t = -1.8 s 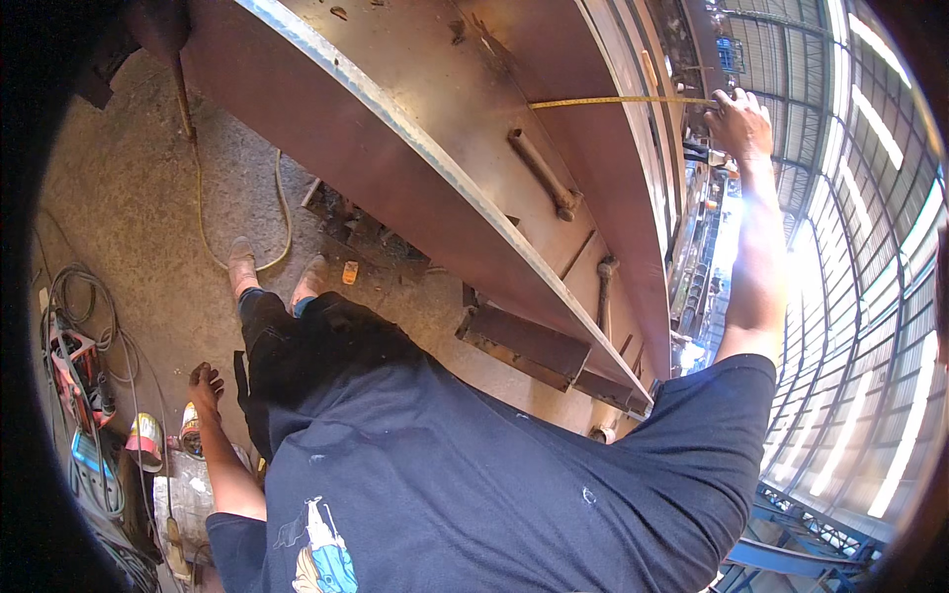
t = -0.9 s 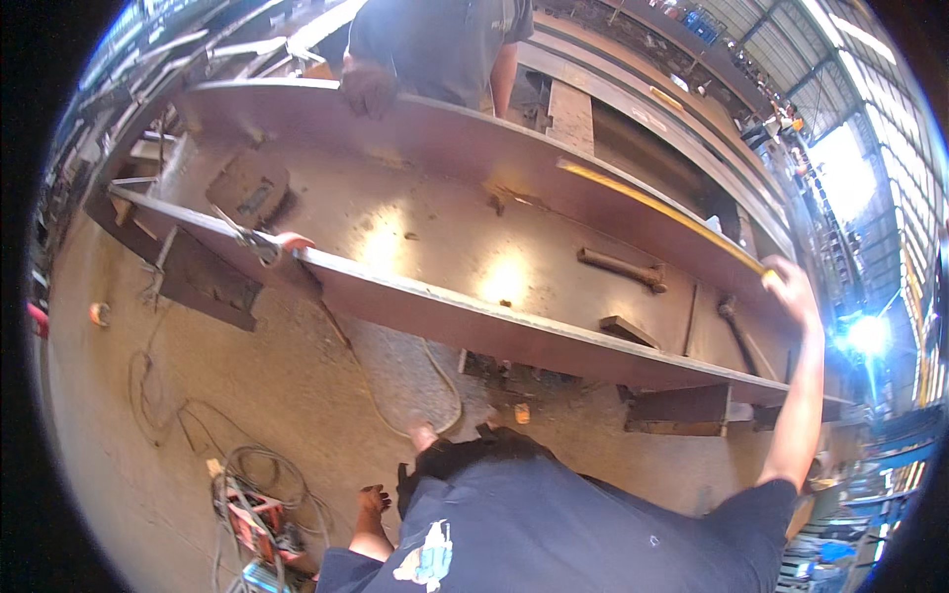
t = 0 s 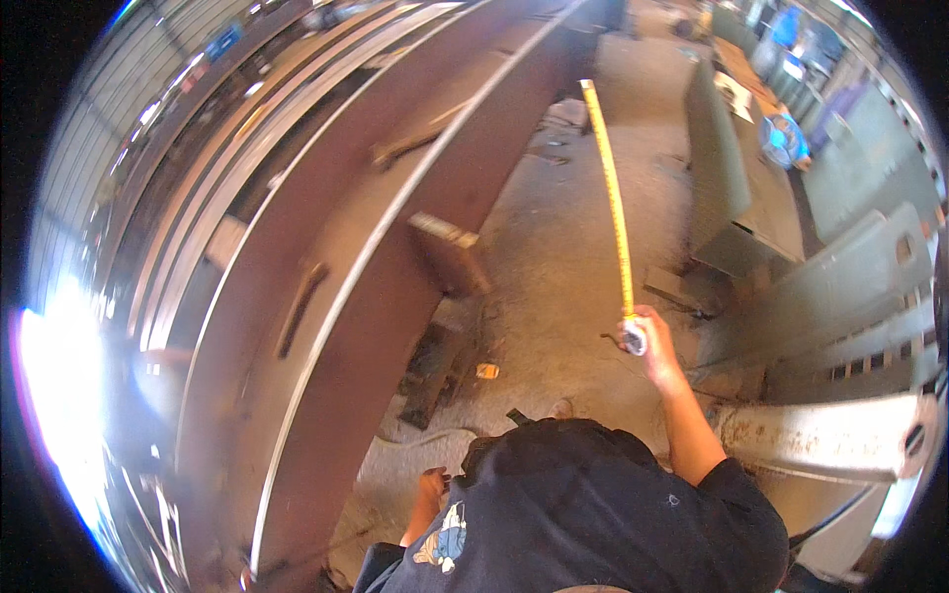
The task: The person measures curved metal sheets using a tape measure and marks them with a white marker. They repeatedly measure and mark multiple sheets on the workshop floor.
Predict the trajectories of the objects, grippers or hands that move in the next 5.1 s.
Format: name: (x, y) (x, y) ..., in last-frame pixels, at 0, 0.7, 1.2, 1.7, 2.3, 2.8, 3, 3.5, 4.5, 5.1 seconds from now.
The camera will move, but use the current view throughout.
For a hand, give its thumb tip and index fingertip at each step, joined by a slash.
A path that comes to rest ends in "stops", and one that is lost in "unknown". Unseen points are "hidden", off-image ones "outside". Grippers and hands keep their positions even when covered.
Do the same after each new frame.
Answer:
yellow tape measure: (633, 337) (645, 229) (613, 124) (633, 51) (623, 18) (646, 2) (651, 1) outside outside outside
white marker stick: hidden hidden hidden hidden outside outside (685, 22) hidden hidden outside
left hand: (447, 470)/(448, 464) (491, 330)/(486, 340) (604, 119)/(616, 133) (632, 44)/(636, 51) (619, 14)/(624, 18) outside/(648, 2) outside/(653, 1) outside outside outside
right hand: (638, 318)/(629, 312) (647, 213)/(640, 211) (618, 113)/(618, 111) outside outside outside (685, 20)/(685, 22) (698, 63)/(700, 67) (680, 23)/(682, 25) outside

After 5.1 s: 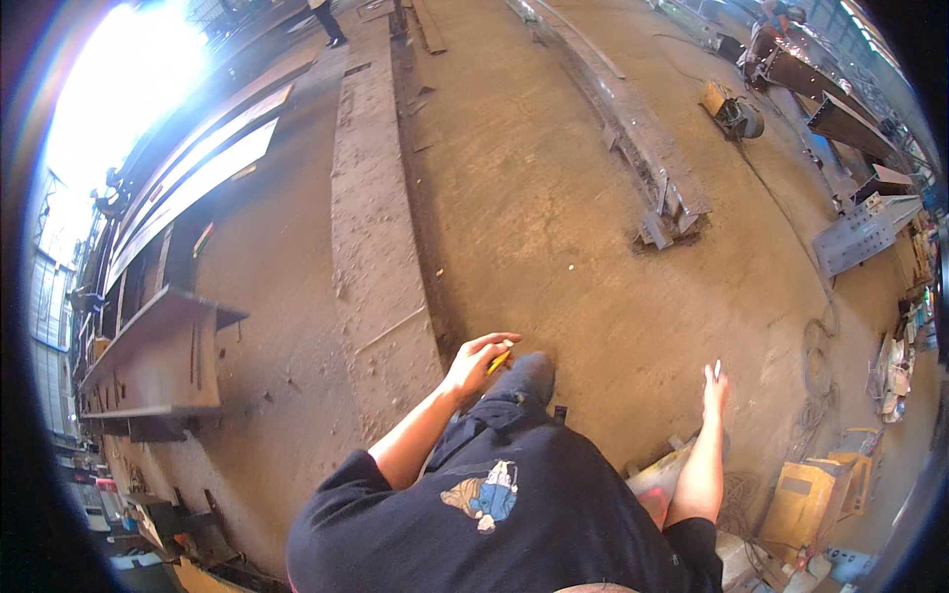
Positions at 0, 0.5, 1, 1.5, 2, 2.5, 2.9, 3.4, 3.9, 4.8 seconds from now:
yellow tape measure: (498, 359) (525, 160) (541, 65) (532, 23) (548, 2) (565, 7) (590, 39) (591, 50) stops
white marker stick: (718, 371) (664, 314) (610, 130) (543, 27) (603, 22) (609, 39) (613, 67) (623, 96) (618, 82) (606, 64)
left hand: (506, 346)/(519, 342) (528, 149)/(536, 148) (542, 60)/(545, 62) (534, 21)/(535, 25) (549, 7)/(546, 12) (565, 10)/(563, 13) (591, 39)/(590, 41) stops
right hand: (706, 366)/(703, 373) (654, 315)/(660, 324) (601, 130)/(610, 140) (537, 24)/(533, 28) (600, 18)/(598, 22) (605, 35)/(604, 39) (617, 66)/(616, 70) (623, 94)/(621, 97) (617, 78)/(614, 84) (605, 62)/(606, 66)

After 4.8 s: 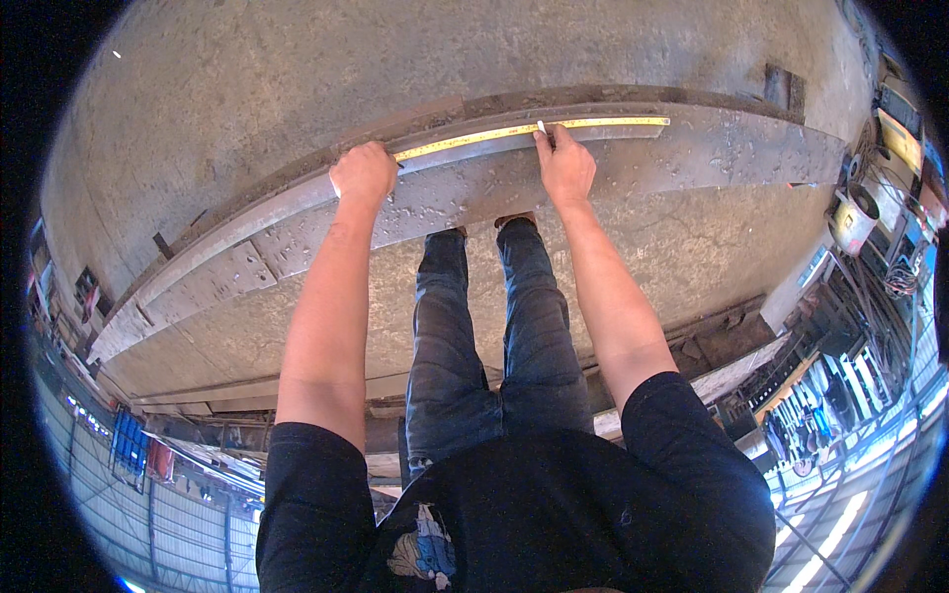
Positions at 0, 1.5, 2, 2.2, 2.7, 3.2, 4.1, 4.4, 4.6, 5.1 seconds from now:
yellow tape measure: (387, 160) (374, 179) (396, 213) (449, 255) (613, 453) (707, 413) (814, 388) (834, 364) (841, 365) (828, 377)
white marker stick: (541, 130) (553, 166) (574, 355) (547, 405) (600, 473) (676, 440) hidden hidden hidden hidden
left hand: (382, 154)/(373, 159) (387, 171)/(381, 165) (426, 203)/(416, 200) (477, 251)/(470, 249) (624, 438)/(618, 435) (716, 407)/(707, 401) (850, 364)/(851, 360) (859, 345)/(859, 340) (853, 356)/(853, 353) (837, 372)/(837, 370)
right hand: (540, 135)/(550, 135) (549, 169)/(560, 166) (573, 360)/(573, 357) (546, 407)/(543, 401) (605, 482)/(616, 455) (708, 430)/(713, 407) (817, 393)/(816, 384) (838, 368)/(837, 360) (845, 367)/(842, 360) (832, 375)/(827, 373)

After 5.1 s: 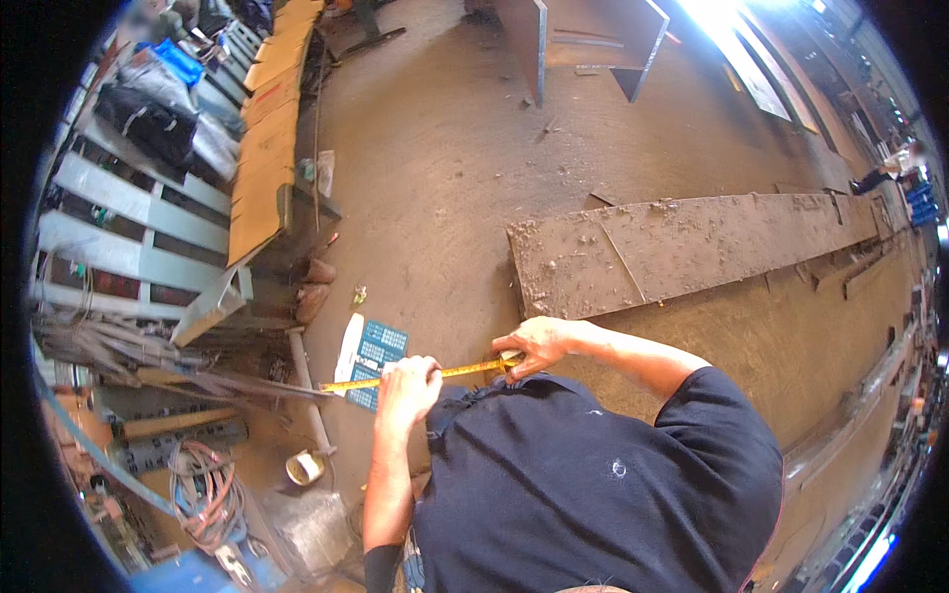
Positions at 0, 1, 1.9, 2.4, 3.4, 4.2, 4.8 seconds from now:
yellow tape measure: (512, 359) (605, 98) outside outside outside outside (345, 123)
left hand: (438, 374)/(435, 371) (461, 2)/(469, 1) (436, 75)/(434, 82) (442, 70)/(439, 78) (443, 69)/(440, 78) (447, 72)/(442, 79) (488, 93)/(489, 98)
right hand: (513, 380)/(501, 357) (593, 90)/(612, 101) outside outside outside outside (353, 114)/(354, 131)

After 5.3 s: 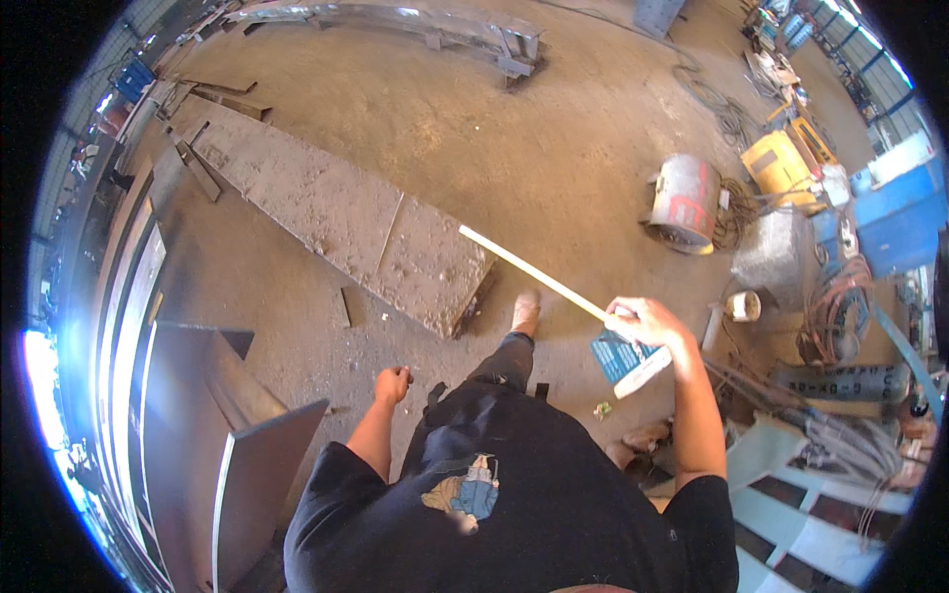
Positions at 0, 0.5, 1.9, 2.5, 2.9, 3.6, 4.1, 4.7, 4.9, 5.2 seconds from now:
yellow tape measure: (623, 323) (674, 310) (469, 37) outside outside (367, 0) stops
white marker stick: hidden hidden hidden outside outside (394, 8) (400, 10) (393, 3) stops
left hand: (404, 374)/(405, 377) (440, 260)/(440, 263) (337, 77)/(337, 82) (321, 9)/(321, 16) outside (372, 1)/(371, 5) stops
right hand: (608, 323)/(611, 322) (658, 292)/(658, 307) (460, 31)/(470, 40) outside outside (399, 6)/(397, 8) (401, 9)/(399, 10) (393, 1)/(394, 4) stops

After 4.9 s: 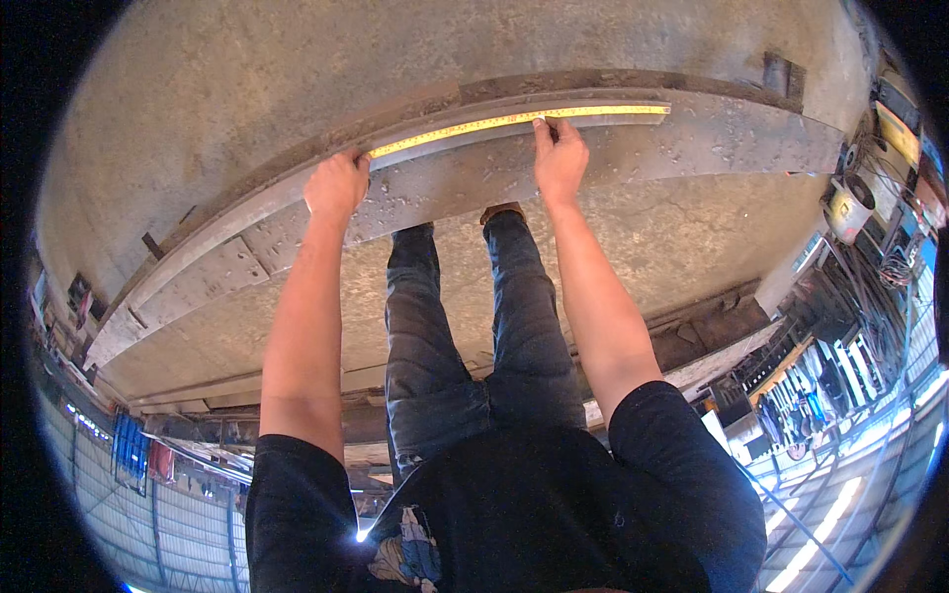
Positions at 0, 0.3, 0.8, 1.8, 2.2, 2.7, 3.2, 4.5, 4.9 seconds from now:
yellow tape measure: (356, 163) (358, 173) (342, 200) (388, 331) (389, 354) (403, 396) (390, 390) (686, 231) hidden
white marker stick: (543, 122) (546, 130) (545, 159) (543, 229) (430, 292) (348, 375) (369, 385) (532, 393) (698, 394)
left hand: (369, 158)/(356, 157) (366, 160)/(359, 156) (355, 184)/(351, 182) (381, 343)/(382, 326) (360, 338)/(359, 316) (377, 393)/(388, 366) (373, 375)/(372, 344) (691, 246)/(678, 231) (765, 231)/(764, 224)
right hand: (541, 123)/(547, 125) (547, 135)/(553, 132) (597, 113)/(589, 115) (528, 205)/(533, 212) (413, 283)/(414, 283) (339, 380)/(346, 367) (359, 401)/(369, 387) (533, 387)/(524, 388) (703, 395)/(693, 392)

